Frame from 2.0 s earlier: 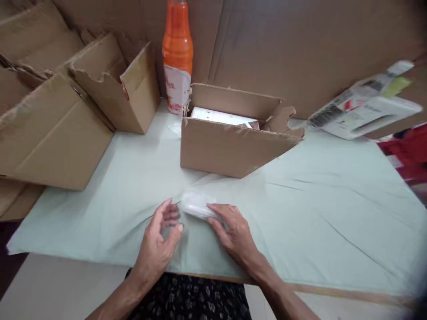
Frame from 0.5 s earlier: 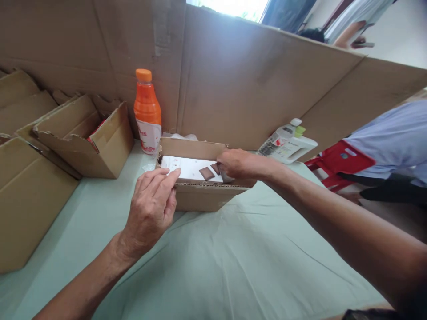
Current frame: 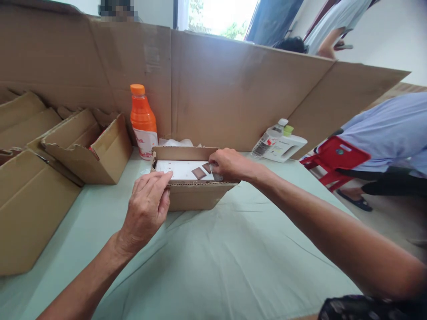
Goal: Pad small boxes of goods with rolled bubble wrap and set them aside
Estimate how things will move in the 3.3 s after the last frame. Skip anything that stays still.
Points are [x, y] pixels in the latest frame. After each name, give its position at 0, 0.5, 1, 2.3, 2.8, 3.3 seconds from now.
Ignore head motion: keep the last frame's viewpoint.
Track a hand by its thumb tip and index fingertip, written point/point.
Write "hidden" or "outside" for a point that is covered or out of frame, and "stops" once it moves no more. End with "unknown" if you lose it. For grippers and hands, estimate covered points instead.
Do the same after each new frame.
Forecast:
cardboard box with white carton: [190, 180] [188, 182] [190, 215] [333, 210] [306, 183] [287, 164]
small bubble wrap roll: [217, 173] [215, 168] [228, 206] hidden hidden hidden
left hand: [165, 189]/[174, 172] [154, 201]/[147, 185] [158, 249]/[149, 230] [235, 248]/[244, 239] [222, 250]/[231, 242] [229, 264]/[231, 256]
right hand: [213, 167]/[213, 170] [214, 196]/[214, 183] [227, 238]/[227, 219] [331, 230]/[384, 227] unknown

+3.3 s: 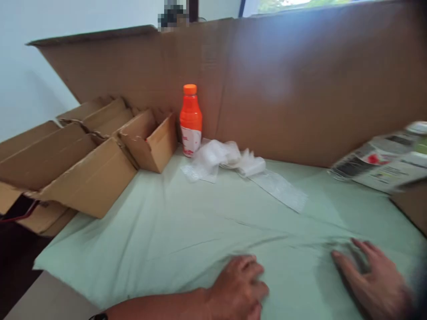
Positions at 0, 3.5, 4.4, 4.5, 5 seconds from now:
cardboard box with red and white snack packets: [150, 140] hidden [221, 180] stops
wide bubble wrap sheet: hidden [306, 238] [304, 231] [304, 231] [280, 277]
right hand: [331, 249]/[341, 239] [318, 257]/[318, 264] [267, 223]/[269, 208] [268, 232]/[273, 215] [249, 285]/[238, 267]

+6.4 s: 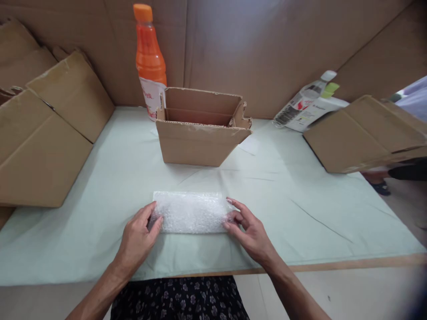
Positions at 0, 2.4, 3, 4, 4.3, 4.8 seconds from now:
wide bubble wrap sheet: [192, 212] [198, 195] [194, 209] [190, 209] [188, 209] [183, 213]
left hand: [160, 216]/[159, 206] [176, 216]/[178, 193] [185, 229]/[182, 199] [183, 237]/[186, 231] [178, 225]/[181, 228] [179, 235]/[183, 220]

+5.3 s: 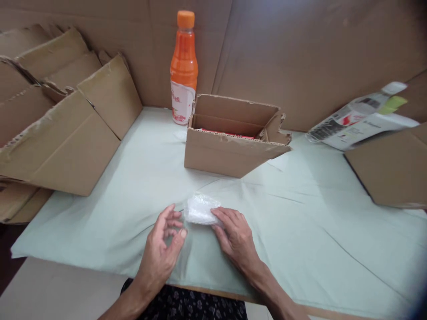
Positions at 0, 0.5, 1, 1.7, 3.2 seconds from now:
cardboard box with red and white snack packets: [232, 138] [232, 138] [237, 140] [236, 141] [330, 218]
wide bubble wrap sheet: [202, 211] [205, 244] [332, 99] [221, 151] [342, 230]
left hand: [185, 227]/[177, 207] [210, 248]/[206, 239] [213, 150]/[227, 134] [211, 152]/[225, 149] [298, 221]/[283, 194]
right hand: [217, 223]/[210, 213] [214, 260]/[215, 251] [325, 127]/[330, 116] [236, 149]/[233, 154] [355, 273]/[361, 269]

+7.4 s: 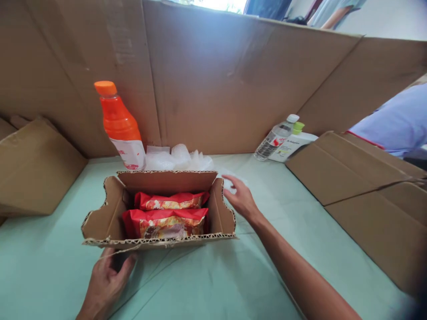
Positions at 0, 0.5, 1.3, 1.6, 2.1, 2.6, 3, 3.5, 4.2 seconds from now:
cardboard box with red snack bags: [162, 213] [163, 214] [165, 215] [177, 185] [177, 185] [186, 179] [186, 173] stops
long bubble wrap strip: hidden [277, 175] [233, 289] [233, 289] [212, 287] [190, 275] [189, 288] [193, 308] outside
right hand: [220, 188]/[218, 177] [283, 190]/[291, 176] [210, 236]/[205, 215] [224, 215]/[221, 196] [235, 250]/[233, 239] [210, 195]/[210, 184] [223, 242]/[222, 236] [195, 230]/[191, 211] outside

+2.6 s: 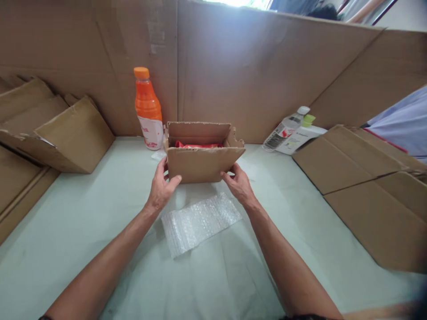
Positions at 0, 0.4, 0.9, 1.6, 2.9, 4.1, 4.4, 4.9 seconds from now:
long bubble wrap strip: [200, 223] [199, 231] [201, 246] [193, 253] [193, 250] [183, 259] [183, 254] [188, 287]
left hand: [180, 175]/[170, 156] [175, 231]/[177, 228] [166, 317]/[178, 306] [182, 228]/[190, 221] [182, 286]/[189, 265] [170, 283]/[175, 255] [172, 251]/[174, 232] [175, 272]/[176, 240]
right hand: [220, 172]/[221, 164] [227, 209]/[227, 206] [205, 198]/[202, 184] outside [209, 276]/[200, 268] [195, 273]/[187, 260] [193, 248]/[194, 229] [195, 270]/[190, 250]

